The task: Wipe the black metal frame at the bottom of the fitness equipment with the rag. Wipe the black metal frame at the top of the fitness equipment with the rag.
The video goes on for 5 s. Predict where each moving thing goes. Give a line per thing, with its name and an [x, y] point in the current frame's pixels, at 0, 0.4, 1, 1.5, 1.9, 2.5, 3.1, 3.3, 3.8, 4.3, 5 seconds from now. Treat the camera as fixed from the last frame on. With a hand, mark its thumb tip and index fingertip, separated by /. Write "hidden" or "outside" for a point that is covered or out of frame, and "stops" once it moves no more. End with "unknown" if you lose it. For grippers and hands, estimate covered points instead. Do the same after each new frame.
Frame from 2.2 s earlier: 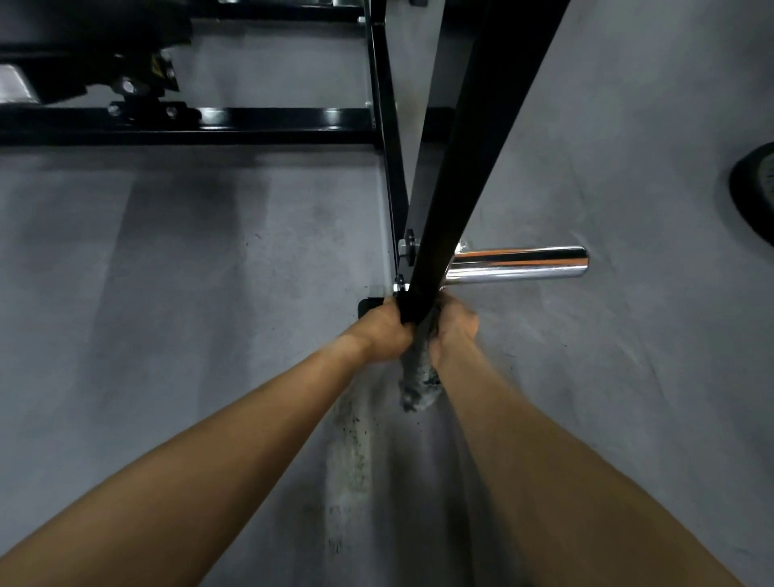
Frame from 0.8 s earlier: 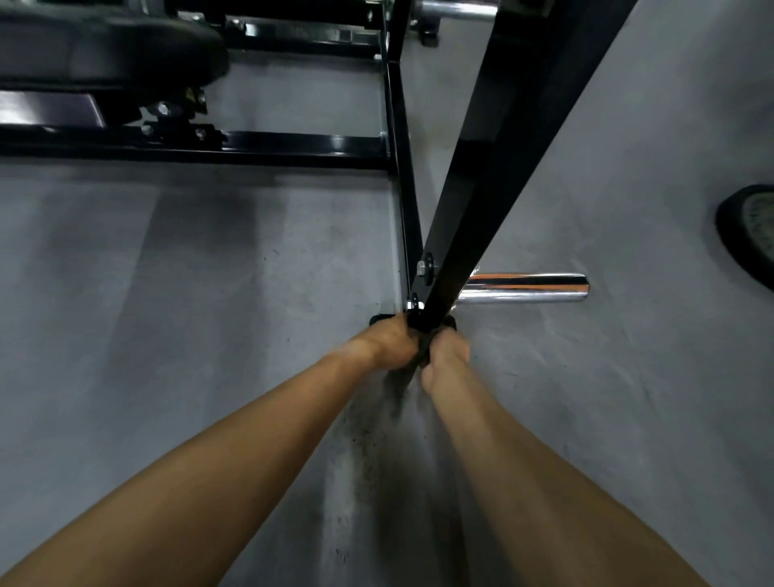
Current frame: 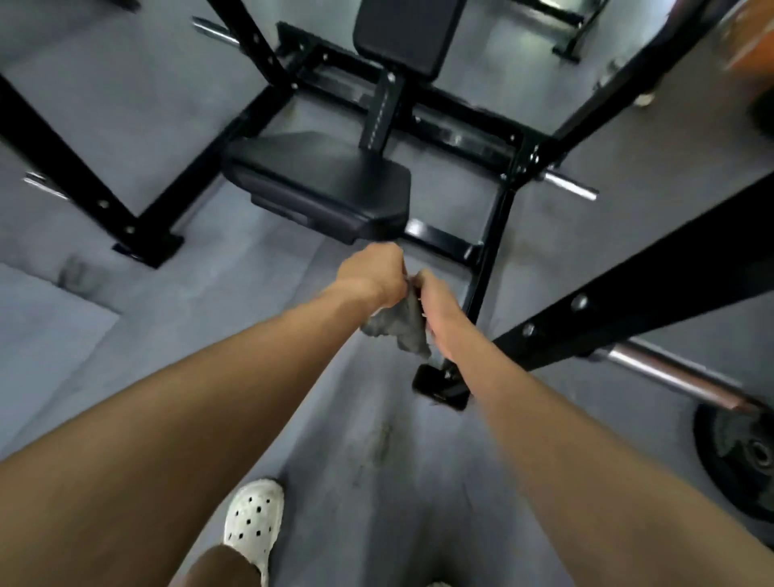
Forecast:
gray cleaning rag: [402, 321] [328, 110] hidden hidden hidden hidden hidden hidden hidden hidden hidden
left hand: [396, 280]/[393, 283] outside unknown
right hand: [413, 276]/[392, 296] [341, 64]/[321, 63] unknown

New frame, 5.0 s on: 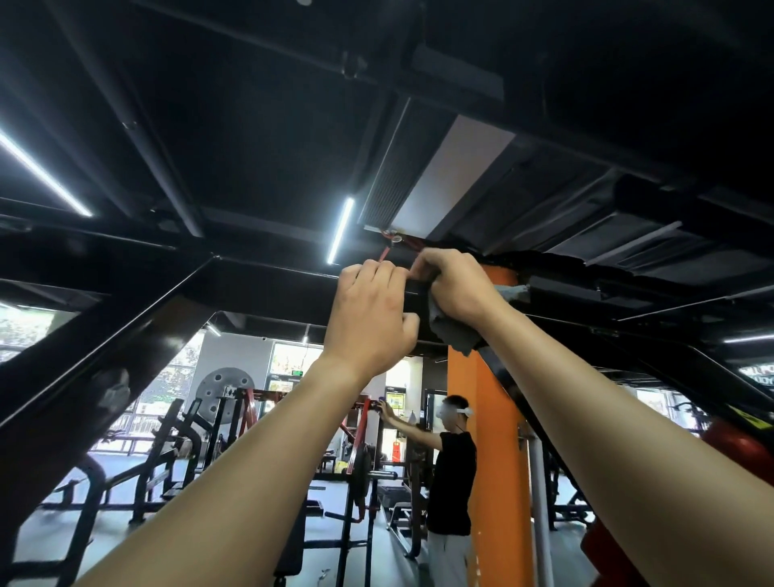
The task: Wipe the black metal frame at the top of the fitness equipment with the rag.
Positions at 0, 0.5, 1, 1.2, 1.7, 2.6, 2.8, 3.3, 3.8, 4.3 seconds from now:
gray cleaning rag: [457, 324] [443, 279] [445, 280] [446, 280] [449, 282] [488, 311] [496, 316] [468, 302] [464, 306] [420, 297]
left hand: [402, 312]/[401, 285] [406, 310]/[405, 282] [405, 312]/[406, 280] [404, 312]/[404, 285] [403, 313]/[406, 282] [393, 312]/[407, 279] [390, 313]/[405, 277] [386, 315]/[406, 276] [386, 320]/[407, 277] [329, 308]/[344, 266]
right hand: [444, 288]/[415, 280] [457, 271]/[449, 292] [447, 271]/[442, 298] [422, 267]/[418, 300] [446, 284]/[438, 287] [433, 286]/[425, 286] [447, 303]/[444, 296] [459, 313]/[470, 283] [435, 312]/[447, 275] [399, 301]/[417, 263]

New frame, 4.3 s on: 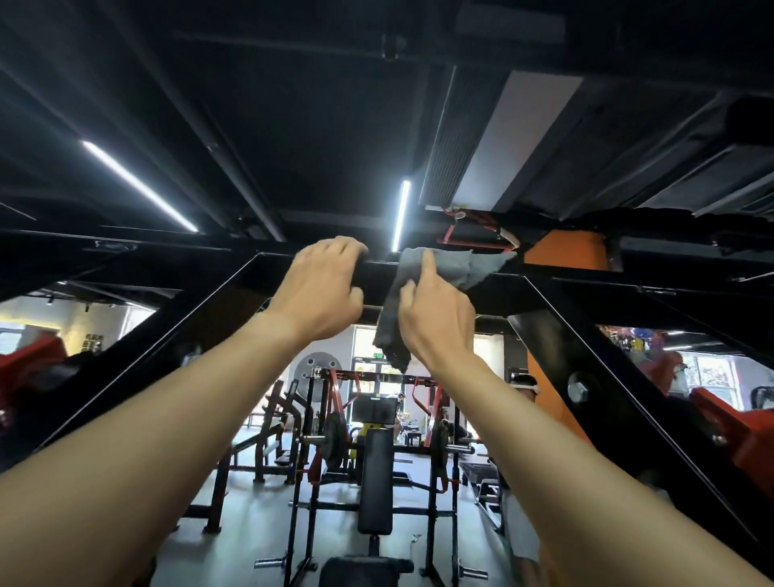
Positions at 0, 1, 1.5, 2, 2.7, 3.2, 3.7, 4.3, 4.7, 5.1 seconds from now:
gray cleaning rag: [435, 272] [416, 270] [393, 308] [421, 279] [384, 275] [335, 263] [329, 267] [328, 266] [320, 265] [318, 268]
left hand: [352, 289]/[364, 250] [312, 294]/[340, 242] [314, 290]/[341, 240] [311, 291]/[340, 239] [286, 298]/[318, 248] [249, 278]/[254, 261] [243, 276]/[243, 267] [241, 278]/[248, 258] stops
right hand: [414, 277]/[432, 240] [349, 260]/[361, 263] [378, 242]/[387, 265] [369, 251]/[373, 257] [340, 279]/[342, 247] [297, 270]/[302, 243] [289, 267]/[293, 242] [290, 264]/[293, 245] [283, 268]/[285, 245] [279, 262]/[284, 241]

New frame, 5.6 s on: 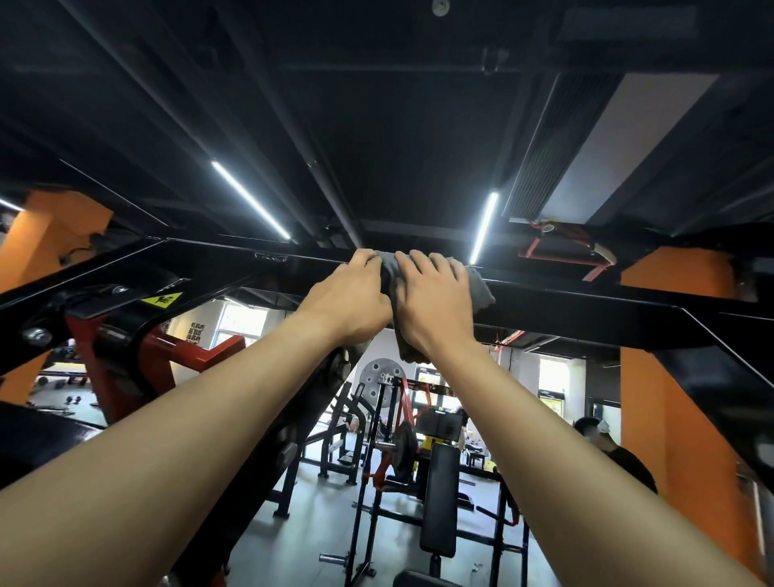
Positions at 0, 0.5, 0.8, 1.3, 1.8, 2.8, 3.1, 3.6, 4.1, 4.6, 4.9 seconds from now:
gray cleaning rag: [447, 286] [432, 283] [452, 289] [435, 283] [402, 267] [400, 307] [394, 284] [359, 275] [329, 310] [336, 298] [341, 310]
left hand: [378, 294]/[379, 263] [375, 296]/[370, 267] [374, 298]/[363, 273] [373, 304]/[358, 278] [372, 303]/[359, 282] [368, 303]/[355, 285] [363, 308]/[362, 297] [334, 312]/[333, 327] [323, 324]/[314, 339] [320, 319]/[317, 338] [318, 320]/[313, 349]
right hand: [404, 278]/[405, 259] [405, 288]/[404, 263] [423, 283]/[423, 261] [402, 286]/[402, 264] [392, 288]/[386, 267] [393, 303]/[386, 286] [380, 293]/[377, 295] [359, 289]/[353, 306] [327, 289]/[318, 321] [342, 300]/[317, 313] [352, 285]/[327, 302]

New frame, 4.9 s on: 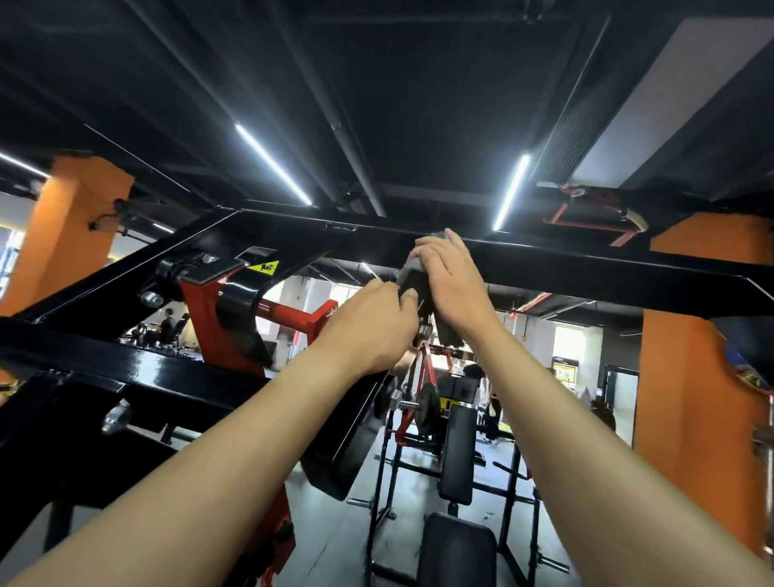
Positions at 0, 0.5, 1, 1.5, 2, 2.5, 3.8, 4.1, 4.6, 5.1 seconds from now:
gray cleaning rag: [417, 276] [425, 261] [430, 262] [445, 258] [467, 276] [409, 374] [367, 280] [381, 283] [403, 288] [400, 308]
left hand: [408, 285]/[400, 311] [409, 286]/[408, 308] [409, 290]/[411, 319] [396, 293]/[390, 322] [393, 293]/[389, 321] [390, 293]/[388, 319] [346, 312]/[345, 317] [338, 317]/[345, 313] [338, 318]/[342, 322] [317, 343]/[317, 336]
right hand: [429, 252]/[403, 268] [430, 260]/[410, 252] [427, 269]/[430, 249] [439, 276]/[450, 258] [447, 290]/[440, 288] [427, 328]/[391, 335] [382, 288]/[379, 320] [387, 280]/[385, 297] [399, 295]/[389, 283] [395, 330]/[395, 322]

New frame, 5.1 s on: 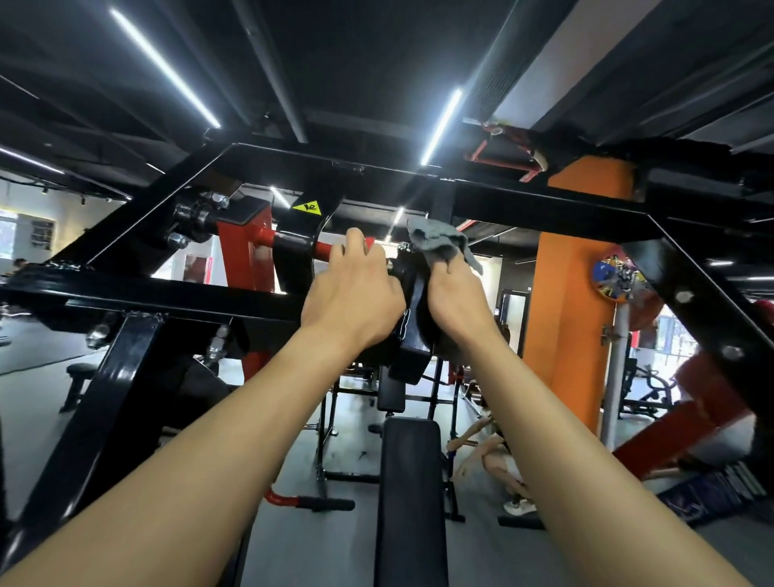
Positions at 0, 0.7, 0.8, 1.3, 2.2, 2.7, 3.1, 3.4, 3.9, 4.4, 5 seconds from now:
gray cleaning rag: [440, 242] [446, 280] [427, 279] [413, 292] [451, 274] [464, 329] [446, 365] [473, 358] [441, 350] [439, 330] [424, 377]
left hand: [384, 273]/[375, 268] [390, 285]/[380, 300] [389, 284]/[379, 300] [377, 309]/[378, 317] [381, 296]/[379, 307] [381, 299]/[378, 309] [379, 298]/[377, 306] [383, 299]/[379, 307] [380, 305]/[380, 307] [375, 309]/[377, 312] [375, 306]/[381, 304]
right hand: [441, 260]/[431, 254] [437, 301]/[423, 312] [436, 298]/[422, 294] [448, 308]/[423, 309] [454, 304]/[428, 299] [446, 305]/[420, 305] [445, 315]/[425, 320] [436, 338]/[432, 315] [393, 369]/[411, 319] [421, 339]/[407, 329] [445, 329]/[426, 327]

